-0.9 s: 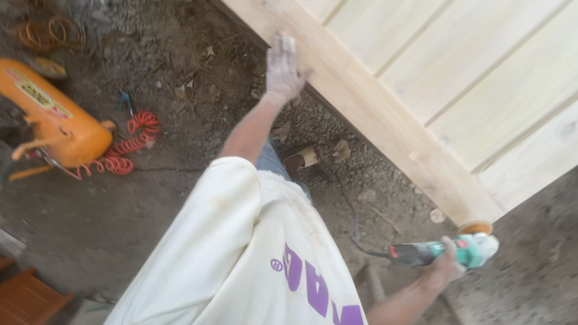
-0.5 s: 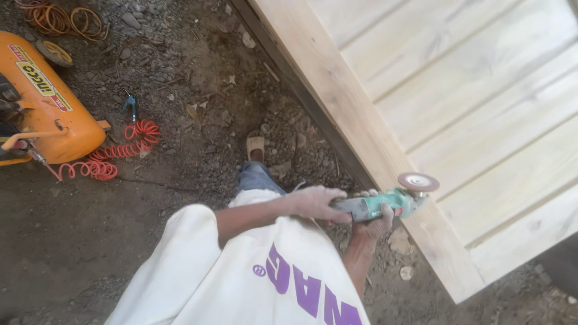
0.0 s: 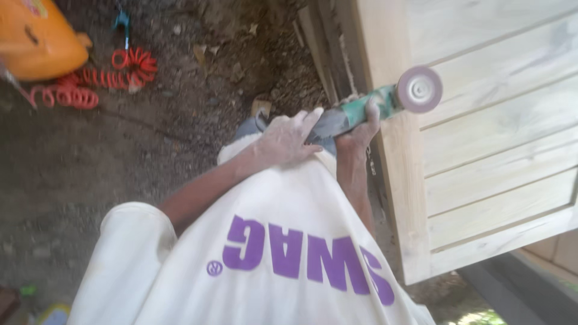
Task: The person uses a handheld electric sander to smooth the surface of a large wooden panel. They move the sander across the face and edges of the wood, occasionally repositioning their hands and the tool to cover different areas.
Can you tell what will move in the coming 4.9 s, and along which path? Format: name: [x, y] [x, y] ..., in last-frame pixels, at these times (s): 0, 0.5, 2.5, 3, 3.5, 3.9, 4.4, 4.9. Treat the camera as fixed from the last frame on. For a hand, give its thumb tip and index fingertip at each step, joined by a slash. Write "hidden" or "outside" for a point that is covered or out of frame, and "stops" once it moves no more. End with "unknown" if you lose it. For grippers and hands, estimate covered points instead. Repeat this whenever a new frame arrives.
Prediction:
green and black corded sander: [368, 109] outside hidden hidden outside outside outside outside
left hand: [318, 151]/[317, 109] [224, 91]/[228, 85] outside outside outside outside outside outside
right hand: [373, 103]/[366, 95] outside unknown

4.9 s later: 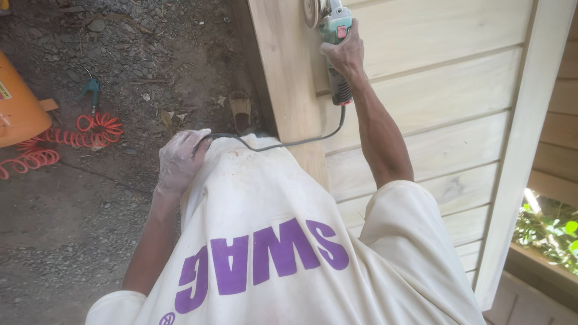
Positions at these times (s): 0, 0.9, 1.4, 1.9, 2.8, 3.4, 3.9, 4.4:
green and black corded sander: [335, 45] [342, 123] [346, 152] [350, 172] [345, 254] [363, 289] [376, 266] [370, 219]
left hand: [208, 140]/[207, 132] [243, 154]/[244, 146] [262, 161]/[260, 156] [304, 116]/[318, 107] [301, 188]/[327, 173] unknown
right hand: [327, 46]/[343, 26] [335, 128]/[351, 107] [340, 156]/[356, 136] [345, 177]/[359, 158] [343, 252]/[351, 244] [365, 296]/[363, 275] [384, 268]/[375, 252] [363, 216]/[375, 201]

